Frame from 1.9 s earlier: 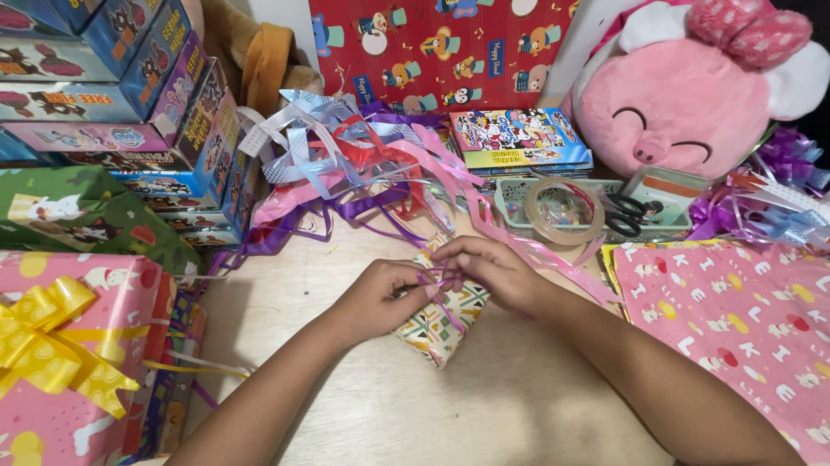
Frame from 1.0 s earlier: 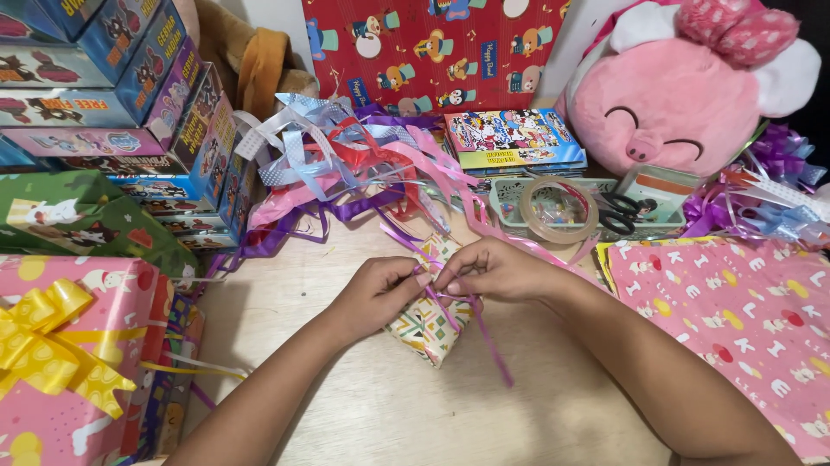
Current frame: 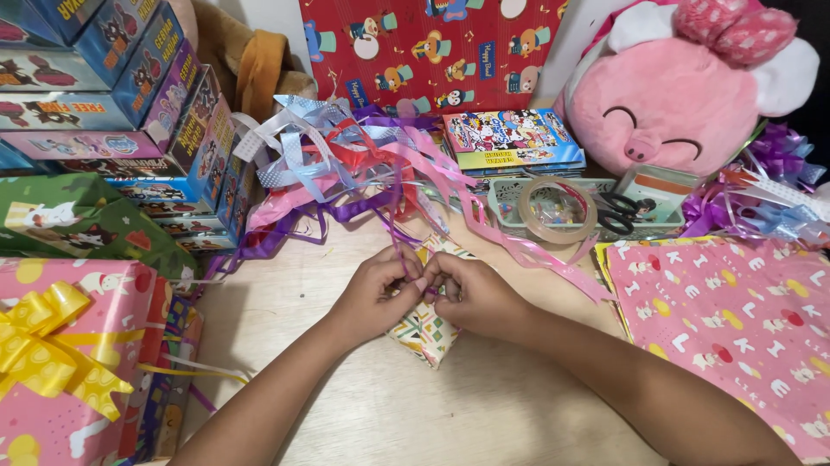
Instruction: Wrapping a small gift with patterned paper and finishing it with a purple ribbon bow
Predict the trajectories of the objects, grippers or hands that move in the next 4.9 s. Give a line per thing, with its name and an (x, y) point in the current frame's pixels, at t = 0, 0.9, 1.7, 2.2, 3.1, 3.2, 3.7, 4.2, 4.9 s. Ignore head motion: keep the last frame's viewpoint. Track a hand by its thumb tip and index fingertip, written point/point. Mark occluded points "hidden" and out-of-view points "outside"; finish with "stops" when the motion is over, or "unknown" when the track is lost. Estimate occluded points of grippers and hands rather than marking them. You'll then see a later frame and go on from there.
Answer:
left hand: (424, 281)/(412, 290) (420, 297)/(403, 314) (421, 300)/(406, 316) (419, 295)/(404, 312) (414, 278)/(400, 294) (412, 277)/(398, 292) (425, 300)/(410, 293) (421, 295)/(420, 285) (418, 291)/(418, 284)
right hand: (441, 303)/(427, 289) (442, 302)/(423, 289) (446, 307)/(429, 287) (441, 288)/(434, 285) (439, 322)/(426, 300) (442, 320)/(430, 300) (449, 296)/(430, 282) (448, 305)/(440, 302) (432, 313)/(427, 315)

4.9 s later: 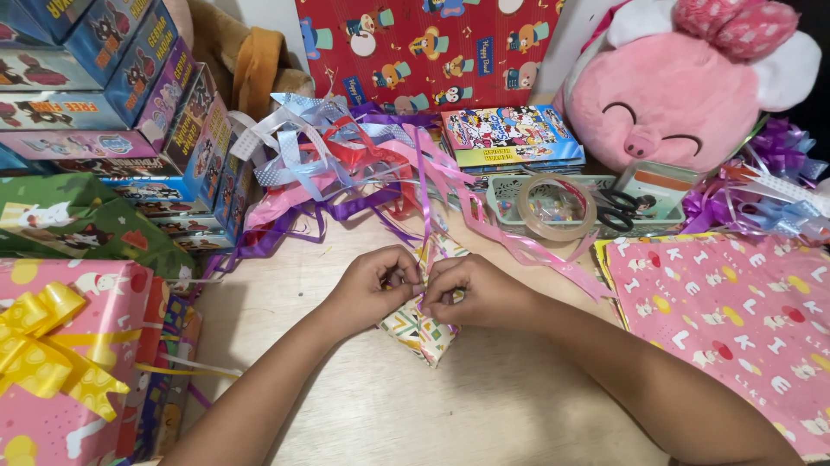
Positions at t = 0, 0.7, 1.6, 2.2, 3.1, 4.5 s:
left hand: (417, 289)/(416, 282) (416, 293)/(409, 286) (415, 289)/(407, 282) (414, 290)/(406, 284) (427, 306)/(422, 318) (424, 307)/(422, 318)
right hand: (430, 311)/(426, 313) (435, 291)/(424, 282) (433, 305)/(428, 288) (442, 278)/(430, 264) (447, 282)/(433, 281) (497, 225)/(487, 226)

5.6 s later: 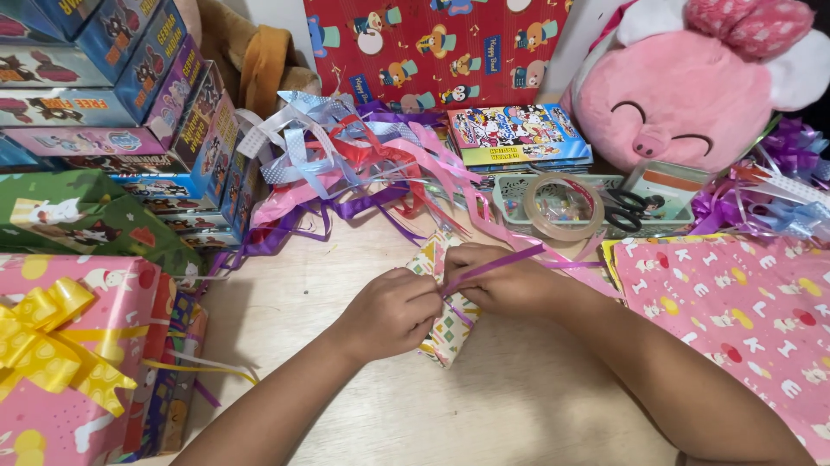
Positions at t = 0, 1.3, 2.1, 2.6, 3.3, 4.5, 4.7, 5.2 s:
purple ribbon bow: (444, 291) (424, 289) (432, 292) (432, 293) (434, 291) (441, 292) (442, 292) (433, 288)
left hand: (435, 305)/(431, 316) (412, 269)/(411, 269) (438, 282)/(427, 262) (421, 298)/(414, 296) (423, 289)/(427, 296) (430, 291)/(434, 291) (430, 290)/(434, 285) (425, 284)/(435, 282)
right hand: (457, 289)/(454, 289) (455, 288)/(436, 300) (455, 288)/(438, 300) (453, 289)/(443, 299) (455, 283)/(438, 298) (461, 294)/(473, 300) (455, 293)/(455, 300) (442, 295)/(432, 295)

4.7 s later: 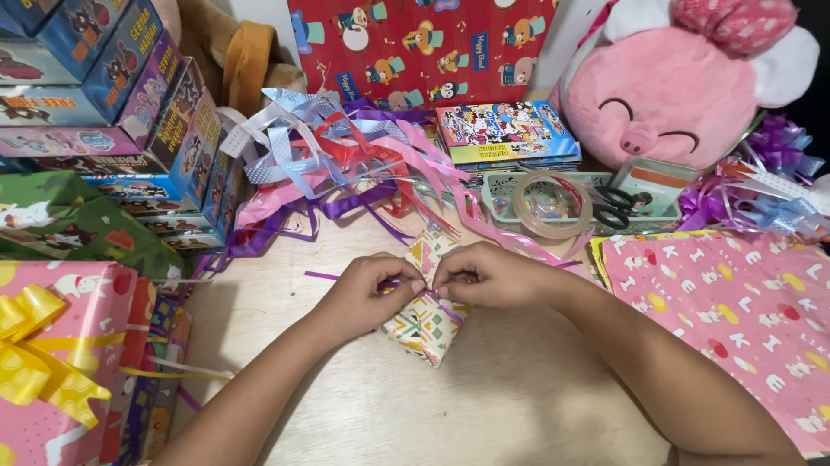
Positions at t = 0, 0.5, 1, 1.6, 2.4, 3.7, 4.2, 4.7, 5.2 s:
right hand: (444, 292)/(444, 298) (431, 294)/(421, 294) (427, 294)/(417, 286) (427, 290)/(419, 282) (428, 287)/(421, 281) (425, 283)/(420, 277) (425, 277)/(421, 269) (424, 276)/(418, 267) (427, 286)/(420, 284)

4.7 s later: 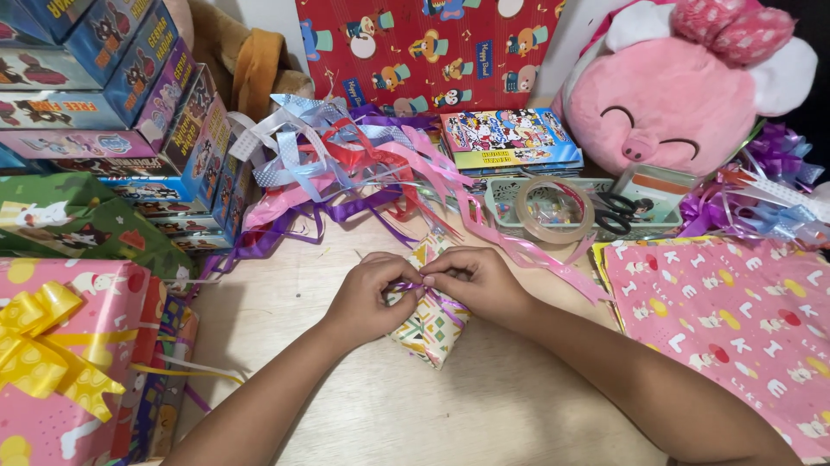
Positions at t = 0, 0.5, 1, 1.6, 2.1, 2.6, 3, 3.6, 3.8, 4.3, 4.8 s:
purple ribbon bow: (423, 287) (423, 290) (418, 286) (427, 296) (426, 290) (429, 277) (428, 278) (431, 272) (433, 272) (431, 275) (426, 283)
left hand: (418, 294)/(421, 284) (419, 293)/(417, 286) (417, 290)/(409, 280) (428, 304)/(414, 293) (419, 303)/(409, 298) (416, 305)/(406, 303) (416, 307)/(406, 305) (427, 299)/(421, 296) (429, 300)/(423, 297) (433, 301)/(411, 305) (428, 295)/(398, 303)
right hand: (426, 279)/(421, 270) (430, 289)/(423, 287) (430, 290)/(430, 296) (428, 292)/(424, 294) (432, 284)/(424, 285) (440, 270)/(428, 261) (445, 259)/(434, 248) (444, 264)/(433, 257) stops

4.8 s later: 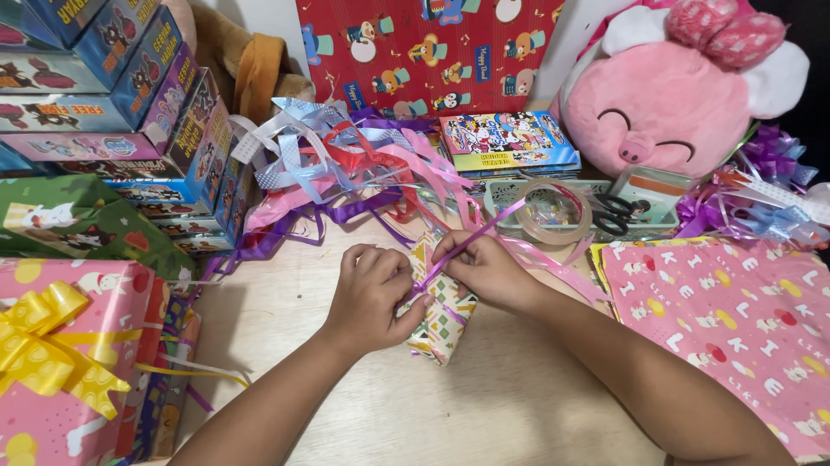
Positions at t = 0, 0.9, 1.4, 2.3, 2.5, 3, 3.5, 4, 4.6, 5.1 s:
small gift in geometric patterned paper: (436, 299) (435, 298) (435, 297) (421, 296) (424, 297) (423, 277) (415, 258) (422, 254) (420, 264) (421, 262)
purple ribbon bow: (424, 285) (425, 282) (430, 280) (412, 292) (411, 289) (417, 304) (414, 285) (419, 250) stops
left hand: (427, 296)/(397, 304) (431, 299)/(397, 304) (432, 298)/(398, 302) (369, 247)/(387, 262) (386, 251)/(395, 263) (417, 294)/(403, 248) (402, 270)/(371, 223) (382, 244)/(393, 234) (384, 236)/(391, 253) (383, 245)/(370, 206)
right hand: (441, 265)/(429, 258) (444, 262)/(435, 250) (449, 265)/(439, 250) (434, 366)/(422, 321) (445, 373)/(411, 315) (451, 330)/(437, 266) (436, 299)/(443, 245) (468, 235)/(449, 220) (463, 230)/(438, 238) (464, 234)/(466, 193)

